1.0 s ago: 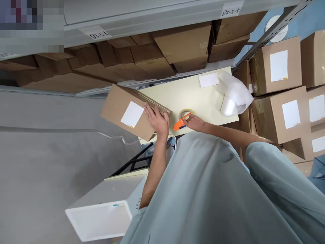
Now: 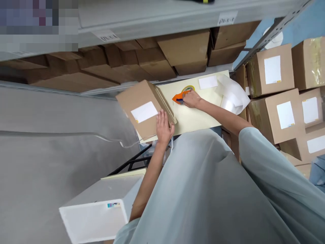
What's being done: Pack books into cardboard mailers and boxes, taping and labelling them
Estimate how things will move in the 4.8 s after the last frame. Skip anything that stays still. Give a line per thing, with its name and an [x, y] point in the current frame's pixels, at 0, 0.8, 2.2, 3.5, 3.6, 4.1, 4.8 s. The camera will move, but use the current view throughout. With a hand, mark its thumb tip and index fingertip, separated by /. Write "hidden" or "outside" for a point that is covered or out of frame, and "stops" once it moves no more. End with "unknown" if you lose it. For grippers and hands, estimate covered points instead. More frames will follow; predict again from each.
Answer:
long brown cardboard box: [145, 109] [135, 128] [147, 109] [145, 110] [146, 110] [148, 109] [161, 110]
orange and blue tape dispenser: [183, 95] outside hidden hidden hidden hidden outside
left hand: [171, 123]/[166, 111] [117, 42]/[107, 8] [162, 113]/[158, 106] [167, 113]/[159, 105] [167, 113]/[159, 105] [174, 112]/[175, 110] [156, 85]/[149, 79]
right hand: [185, 102]/[186, 98] [117, 25]/[119, 4] [173, 107]/[167, 103] [176, 117]/[175, 118] [177, 117]/[176, 118] [180, 115]/[179, 116] [186, 109]/[184, 109]

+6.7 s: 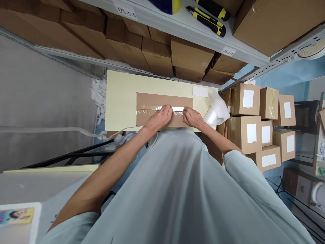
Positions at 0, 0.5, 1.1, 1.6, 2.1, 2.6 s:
left hand: [168, 112]/[172, 113] [173, 110]/[174, 109] [174, 110]/[172, 104] [166, 110]/[157, 101] [161, 107]/[153, 101] [174, 112]/[168, 103]
right hand: [184, 114]/[182, 115] [184, 114]/[182, 113] [182, 116]/[183, 113] [185, 112]/[185, 109] [183, 111]/[183, 109] [177, 112]/[179, 107]

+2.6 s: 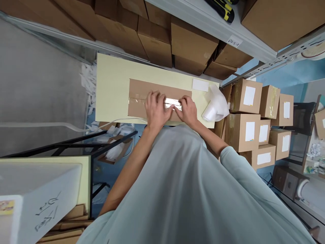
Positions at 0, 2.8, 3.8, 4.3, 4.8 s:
long brown cardboard box: [159, 101] [145, 90] stops
white shipping label: [200, 85] [200, 85] [190, 79] [190, 76] [186, 79]
left hand: [172, 105]/[165, 95] [192, 92]/[190, 87] [185, 74]/[183, 76] [185, 74]/[184, 76] [181, 72]/[176, 72]
right hand: [174, 105]/[177, 101] [203, 89]/[203, 89] [192, 88]/[190, 81] stops

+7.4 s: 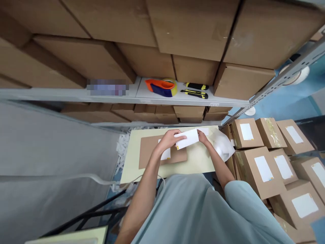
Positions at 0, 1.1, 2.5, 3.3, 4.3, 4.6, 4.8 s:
white shipping label: [186, 139] [158, 156] [143, 174] [129, 171] [160, 163] [160, 168] [161, 169]
label backing paper: hidden hidden [141, 176] [14, 140] hidden hidden hidden
left hand: [188, 136]/[182, 139] [151, 172]/[155, 170] [138, 178]/[142, 179] [75, 136]/[67, 130] [154, 172]/[155, 171] stops
right hand: [194, 132]/[194, 130] [156, 167]/[162, 163] [142, 175]/[147, 175] [131, 179]/[141, 180] [163, 182]/[164, 184] [167, 175]/[168, 174] [167, 167]/[171, 165]

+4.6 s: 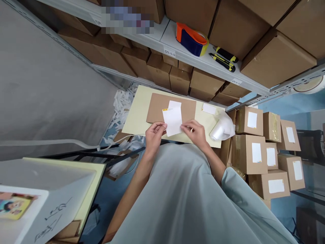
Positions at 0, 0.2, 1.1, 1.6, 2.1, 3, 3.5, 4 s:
white shipping label: [173, 121] [174, 122] [174, 110] stops
left hand: [167, 124]/[164, 126] [167, 124]/[164, 125] [168, 110]/[167, 110] [168, 111]/[167, 111] [167, 112]/[167, 112] [167, 112]/[167, 114] [167, 112]/[167, 114] [171, 114]/[174, 107]
right hand: [179, 127]/[178, 129] [181, 121]/[182, 123] [177, 109]/[180, 112] [178, 110]/[180, 113] [178, 111]/[179, 114] [179, 113]/[179, 115] [180, 113]/[179, 114] [172, 117]/[174, 108]

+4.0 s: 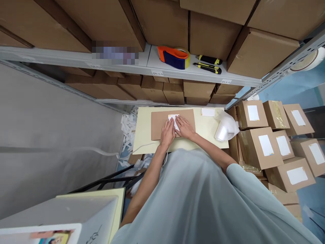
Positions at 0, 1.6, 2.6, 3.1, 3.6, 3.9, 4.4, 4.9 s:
long brown cardboard box: [173, 125] [172, 125] [234, 234] outside outside outside [287, 218] [275, 204]
white shipping label: [174, 122] [173, 124] [250, 225] outside outside outside [296, 220] [283, 206]
left hand: [173, 127]/[174, 119] [151, 132]/[156, 134] [222, 213]/[217, 195] outside outside outside [278, 207]/[276, 200] [273, 213]/[269, 206]
right hand: [174, 129]/[174, 120] [189, 137]/[192, 129] outside outside outside outside [295, 235]/[287, 230] unknown

